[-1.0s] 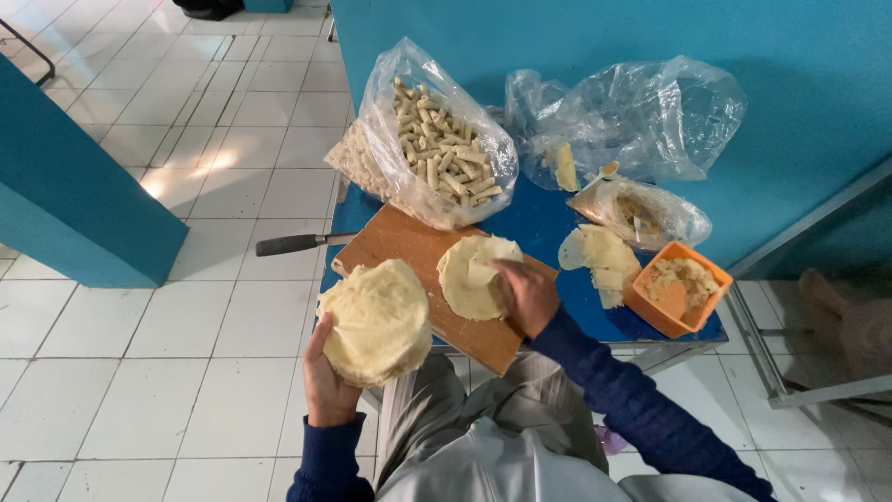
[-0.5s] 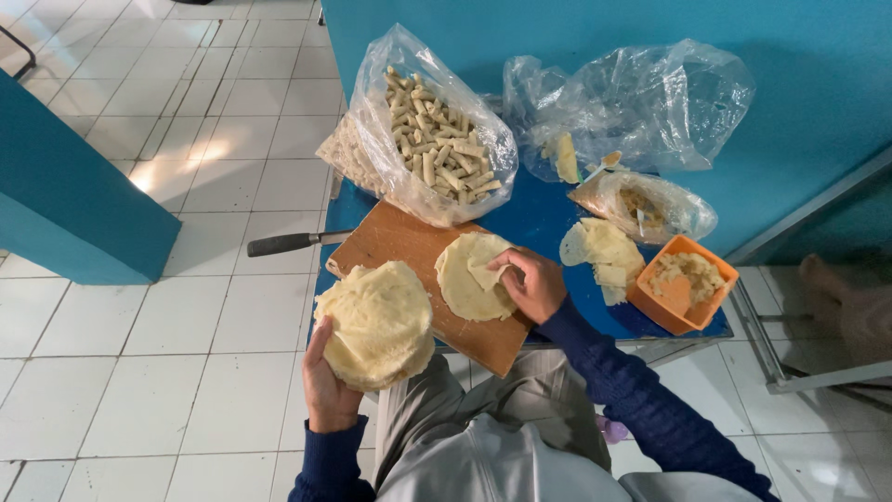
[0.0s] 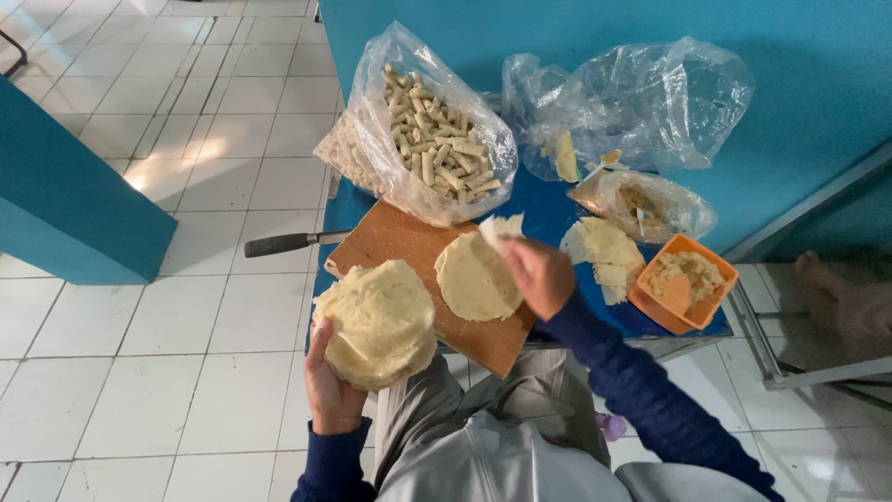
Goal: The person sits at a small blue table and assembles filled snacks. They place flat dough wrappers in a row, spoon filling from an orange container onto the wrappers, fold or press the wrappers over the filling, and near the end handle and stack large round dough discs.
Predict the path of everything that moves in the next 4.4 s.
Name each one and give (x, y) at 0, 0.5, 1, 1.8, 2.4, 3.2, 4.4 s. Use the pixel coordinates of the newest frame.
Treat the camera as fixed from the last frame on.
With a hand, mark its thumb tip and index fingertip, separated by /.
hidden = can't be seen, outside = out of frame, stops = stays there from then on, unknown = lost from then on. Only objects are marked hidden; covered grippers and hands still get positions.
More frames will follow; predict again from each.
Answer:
thick stack of round dough wrappers: (375, 323) (389, 311) (405, 323) (395, 347) (359, 325) (422, 339) (484, 314)
single round dough wrapper: hidden (400, 304) (420, 285) (476, 315) (481, 266) hidden hidden
left hand: (325, 322)/(339, 298) (343, 318)/(359, 287) (393, 321)/(384, 285) (359, 334)/(361, 296) (315, 332)/(331, 303) (378, 328)/(402, 301) (454, 319)/(445, 276)
right hand: (508, 250)/(504, 240) (456, 320)/(451, 288) (441, 265)/(439, 263) (516, 285)/(505, 280) (481, 300)/(466, 282) (452, 243)/(441, 235) (517, 325)/(504, 256)

